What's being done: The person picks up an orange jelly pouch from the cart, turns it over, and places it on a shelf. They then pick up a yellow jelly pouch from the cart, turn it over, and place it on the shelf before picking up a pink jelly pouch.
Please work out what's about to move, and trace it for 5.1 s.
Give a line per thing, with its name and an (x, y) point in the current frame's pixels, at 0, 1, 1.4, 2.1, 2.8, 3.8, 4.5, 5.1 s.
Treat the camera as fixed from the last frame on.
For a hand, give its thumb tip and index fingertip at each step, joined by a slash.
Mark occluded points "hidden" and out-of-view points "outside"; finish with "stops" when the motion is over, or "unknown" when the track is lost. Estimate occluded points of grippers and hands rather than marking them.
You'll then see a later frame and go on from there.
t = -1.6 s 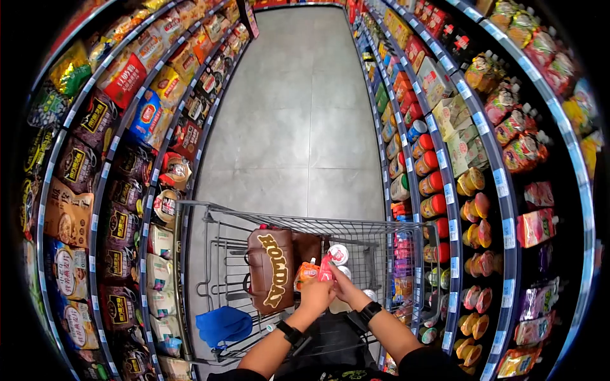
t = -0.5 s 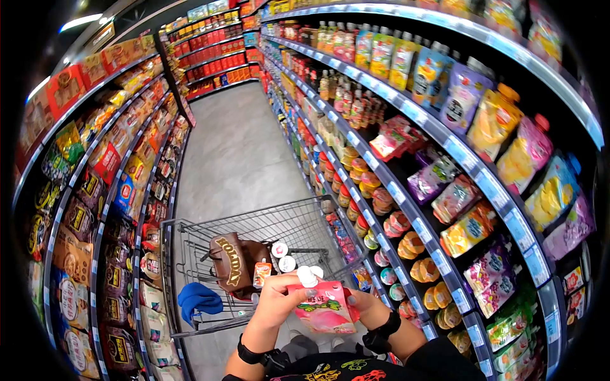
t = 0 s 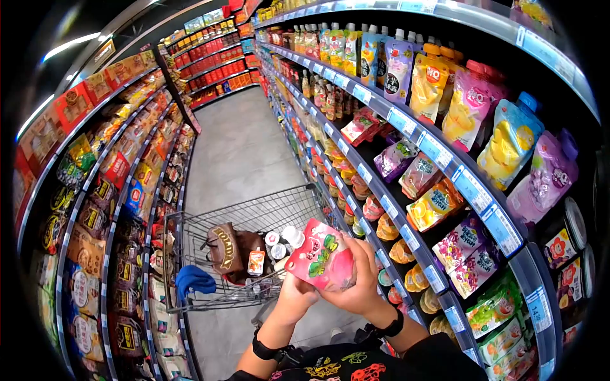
pink peach jelly pouch with green lettering: (322, 257) outside outside outside hidden outside outside outside
left hand: (315, 294)/(310, 246) outside outside outside unknown
right hand: (321, 283)/(346, 238) outside outside outside unknown

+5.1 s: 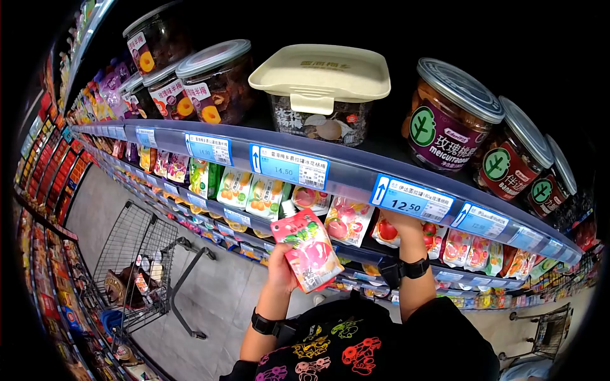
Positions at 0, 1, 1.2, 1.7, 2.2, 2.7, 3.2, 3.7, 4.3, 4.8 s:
pink peach jelly pouch with green lettering: (307, 250) (308, 272) (293, 268) (200, 287) (196, 301) (206, 313) (237, 268) (268, 260) (243, 258) (207, 263)
pink and white jelly pouch with orange logo: (349, 220) (342, 218) (352, 219) (299, 268) (286, 263) (302, 255) (363, 217) (349, 209) stops
left hand: (289, 244)/(304, 228) (299, 274)/(305, 236) (280, 269)/(285, 233) (167, 279)/(208, 225) (167, 293)/(213, 238) (180, 309)/(235, 256) (212, 258)/(251, 221) (251, 250)/(276, 230) (219, 251)/(255, 213) (181, 267)/(201, 228)
right hand: (381, 199)/(385, 187) (341, 229)/(363, 198) (357, 220)/(374, 200) (286, 245)/(244, 250) (273, 237)/(238, 239) (291, 230)/(245, 232) (386, 195)/(395, 186) (360, 187)/(372, 184) (319, 212)/(338, 192) (230, 282)/(230, 250)

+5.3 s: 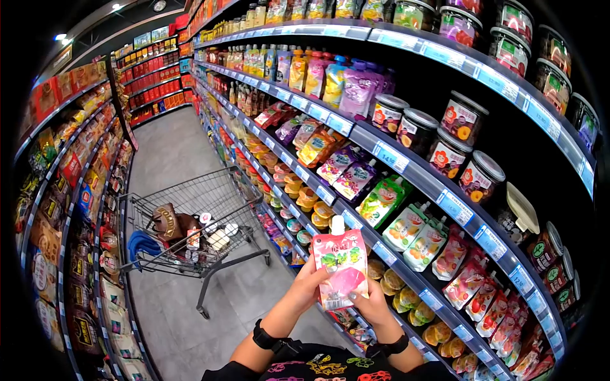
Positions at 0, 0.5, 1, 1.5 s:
pink peach jelly pouch with green lettering: (340, 269) (273, 238) (244, 180) (231, 158)
left hand: (330, 270)/(332, 248) (262, 254)/(264, 239) (235, 187)/(238, 182) (223, 162)/(226, 160)
right hand: (348, 293)/(345, 276) (295, 261)/(286, 250) (260, 192)/(253, 189) (240, 167)/(239, 166)

